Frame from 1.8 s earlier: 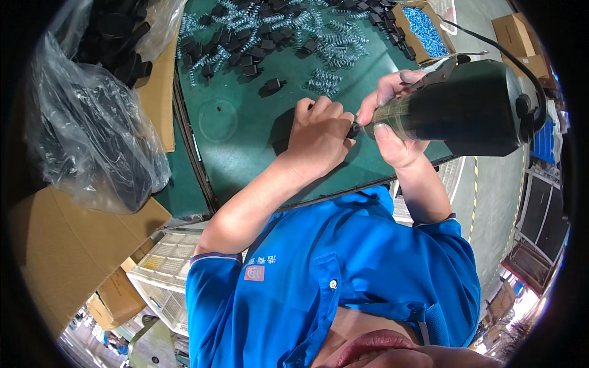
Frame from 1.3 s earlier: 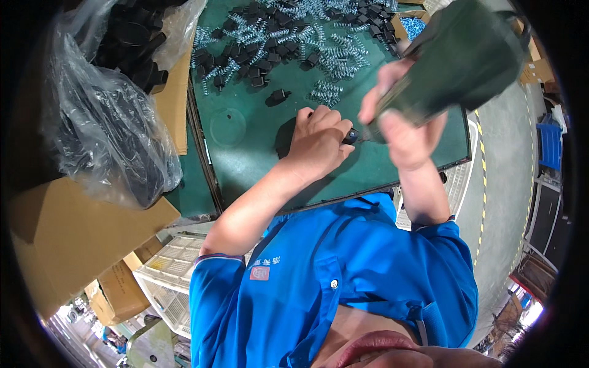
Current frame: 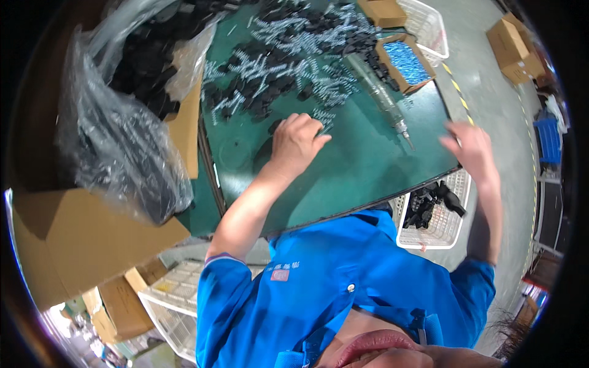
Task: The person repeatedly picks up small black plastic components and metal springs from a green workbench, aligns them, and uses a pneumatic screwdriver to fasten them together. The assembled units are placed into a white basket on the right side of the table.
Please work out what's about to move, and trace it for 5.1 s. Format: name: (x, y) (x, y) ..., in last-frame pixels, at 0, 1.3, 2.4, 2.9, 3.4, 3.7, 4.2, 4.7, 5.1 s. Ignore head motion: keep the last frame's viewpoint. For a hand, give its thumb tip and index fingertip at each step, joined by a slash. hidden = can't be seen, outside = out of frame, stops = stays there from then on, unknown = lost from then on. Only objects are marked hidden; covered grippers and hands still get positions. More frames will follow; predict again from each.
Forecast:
small black plastic insert: hidden hidden hidden hidden hidden (306, 95) (325, 142) (331, 146) (314, 145)
metal coil spring: hidden hidden hidden hidden (292, 154) (287, 139) (313, 145) (318, 147) (304, 149)
left hand: (323, 138)/(317, 131) (393, 129)/(398, 124) (398, 128)/(401, 124) (394, 126)/(400, 121) (290, 158)/(295, 146) (275, 145)/(280, 140) (309, 144)/(316, 138) (319, 150)/(318, 140) (299, 145)/(310, 145)
right hand: (447, 140)/(450, 125) (423, 134)/(424, 127) (415, 146)/(419, 144) (410, 145)/(415, 135) (308, 95)/(303, 91) (308, 107)/(300, 90) (329, 153)/(320, 128) (326, 164)/(336, 138) (311, 157)/(313, 141)

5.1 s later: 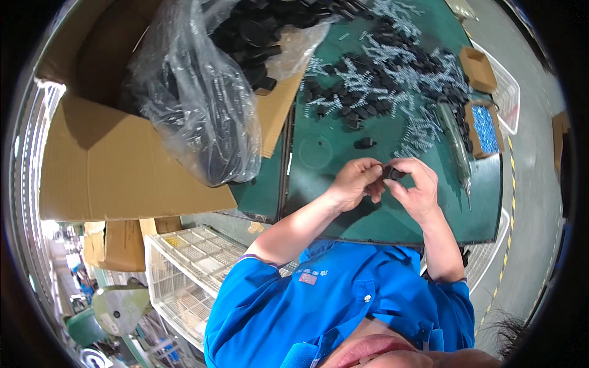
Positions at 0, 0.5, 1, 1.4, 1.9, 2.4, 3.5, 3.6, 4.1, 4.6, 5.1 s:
green power screwdriver: (455, 143) (455, 143) (455, 143) (455, 143) (455, 143) (455, 143) (455, 143) (455, 143) (455, 143) (450, 133) (497, 180)
round black plastic housing: (258, 78) (251, 68) (350, 189) (371, 180) (390, 205) (383, 206) (396, 205) (402, 206) (404, 188) (418, 186) (417, 188)
small black plastic insert: (391, 173) (418, 170) (425, 183) (415, 188) (407, 186) (407, 192) (417, 193) (418, 188) hidden hidden hidden
metal coil spring: (381, 173) (407, 171) (414, 184) (405, 188) hidden hidden hidden hidden hidden hidden hidden
left hand: (377, 167)/(385, 171) (266, 81)/(267, 74) (329, 196)/(321, 172) (363, 193)/(368, 167) (384, 180)/(400, 171) (392, 196)/(393, 175) (405, 195)/(407, 180) (407, 194)/(409, 180) (398, 199)/(403, 182) (407, 197)/(415, 181) (409, 198)/(418, 182)
right hand: (386, 182)/(395, 169) (414, 177)/(421, 166) (421, 188)/(427, 181) (411, 194)/(416, 184) (401, 186)/(416, 175) (407, 201)/(412, 186) (414, 202)/(422, 187) (411, 200)/(420, 186) (406, 196)/(418, 189) (443, 145)/(461, 129) (471, 183)/(490, 157)

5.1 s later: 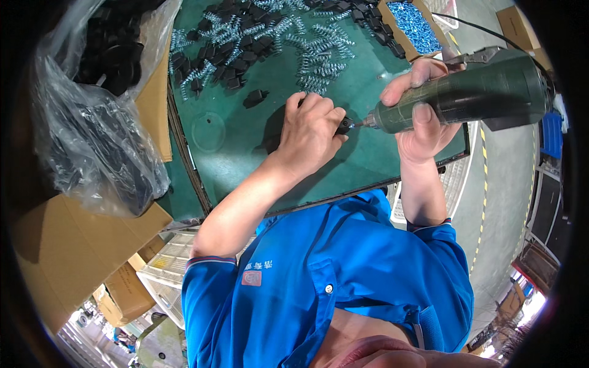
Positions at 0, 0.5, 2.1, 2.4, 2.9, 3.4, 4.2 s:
green power screwdriver: (456, 97) (445, 93) (384, 54) (384, 54) (384, 54) (384, 54) (379, 51)
round black plastic housing: (341, 127) (342, 127) (336, 159) (353, 162) (443, 191) hidden hidden
left hand: (340, 137)/(343, 116) (340, 137)/(342, 118) (319, 103)/(351, 113) (349, 117)/(360, 119) (370, 168)/(376, 153) (354, 147)/(365, 124) (389, 102)/(412, 89)
right hand: (413, 109)/(434, 62) (399, 107)/(424, 59) (371, 87)/(365, 62) (367, 121)/(347, 105) (449, 104)/(450, 92) (416, 20)/(419, 17) (417, 134)/(418, 131)

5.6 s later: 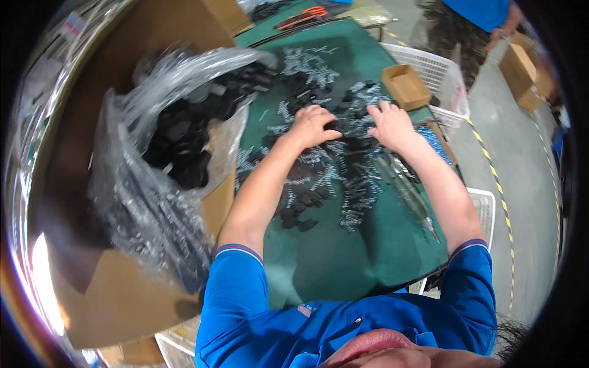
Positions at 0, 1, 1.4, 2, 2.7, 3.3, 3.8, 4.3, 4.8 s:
metal coil spring: hidden hidden hidden hidden hidden hidden (323, 206) (336, 227) (351, 235)
clear plastic bag of parts: (138, 179) (109, 159) (107, 166) (140, 211) stops
left hand: (338, 137)/(333, 119) (122, 94)/(123, 90) (121, 95)/(124, 98) (180, 146)/(168, 130) (244, 200)/(234, 183) (354, 239)/(358, 233) (317, 202)/(321, 199) (336, 232)/(336, 223) (354, 243)/(347, 234)
right hand: (372, 131)/(373, 109) (213, 62)/(228, 85) (210, 52)/(205, 54) (235, 168)/(224, 138) (344, 180)/(345, 170) (367, 260)/(370, 251) (367, 224)/(369, 213) (348, 230)/(348, 227) (360, 233)/(358, 230)

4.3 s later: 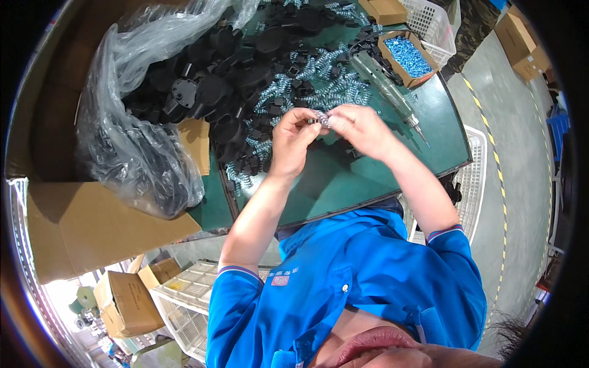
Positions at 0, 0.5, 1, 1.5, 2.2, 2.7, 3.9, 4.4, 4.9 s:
small black plastic insert: hidden hidden hidden hidden (353, 131) (365, 142) (355, 145) (367, 146) (352, 162)
metal coil spring: (316, 121) (333, 132) (325, 132) (321, 123) (330, 139) hidden (324, 153) (322, 151) (341, 163)
left hand: (316, 126)/(316, 116) (337, 140)/(329, 128) (326, 138)/(321, 129) (313, 127)/(313, 118) (327, 144)/(328, 135) (326, 164)/(327, 159) (321, 158)/(321, 151) (312, 153)/(319, 145) (341, 164)/(342, 157)
right hand: (330, 124)/(330, 123) (343, 130)/(342, 130) (332, 125)/(330, 123) (333, 125)/(329, 118) (358, 145)/(350, 132) (368, 151)/(367, 140) (358, 152)/(353, 143) (364, 157)/(365, 140) (352, 169)/(354, 152)

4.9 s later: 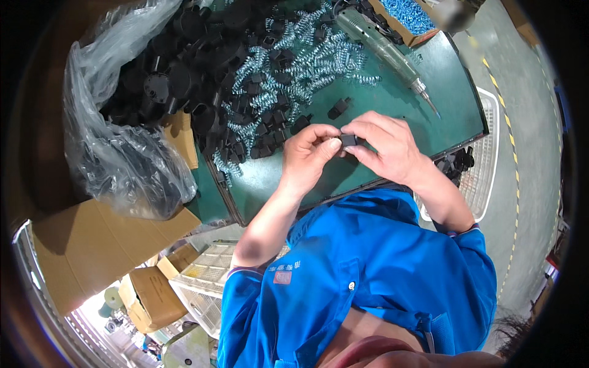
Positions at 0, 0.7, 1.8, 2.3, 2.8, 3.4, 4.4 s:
round black plastic housing: hidden hidden (190, 90) (168, 162) (253, 151) (320, 149) (311, 174)
small black plastic insert: (348, 141) (324, 151) (323, 138) (247, 137) (288, 91) (364, 103) (322, 138)
metal coil spring: (336, 142) (314, 151) (317, 153) hidden hidden (347, 109) hidden
left hand: (336, 142)/(337, 134) (302, 149)/(313, 141) (202, 100)/(181, 100) (144, 166)/(138, 153) (212, 139)/(228, 121) (330, 145)/(311, 118) (296, 152)/(307, 124)
right hand: (349, 149)/(348, 130) (325, 173)/(313, 136) (324, 150)/(316, 139) (250, 146)/(241, 137) (287, 95)/(277, 89) (361, 112)/(360, 91) (324, 149)/(320, 127)

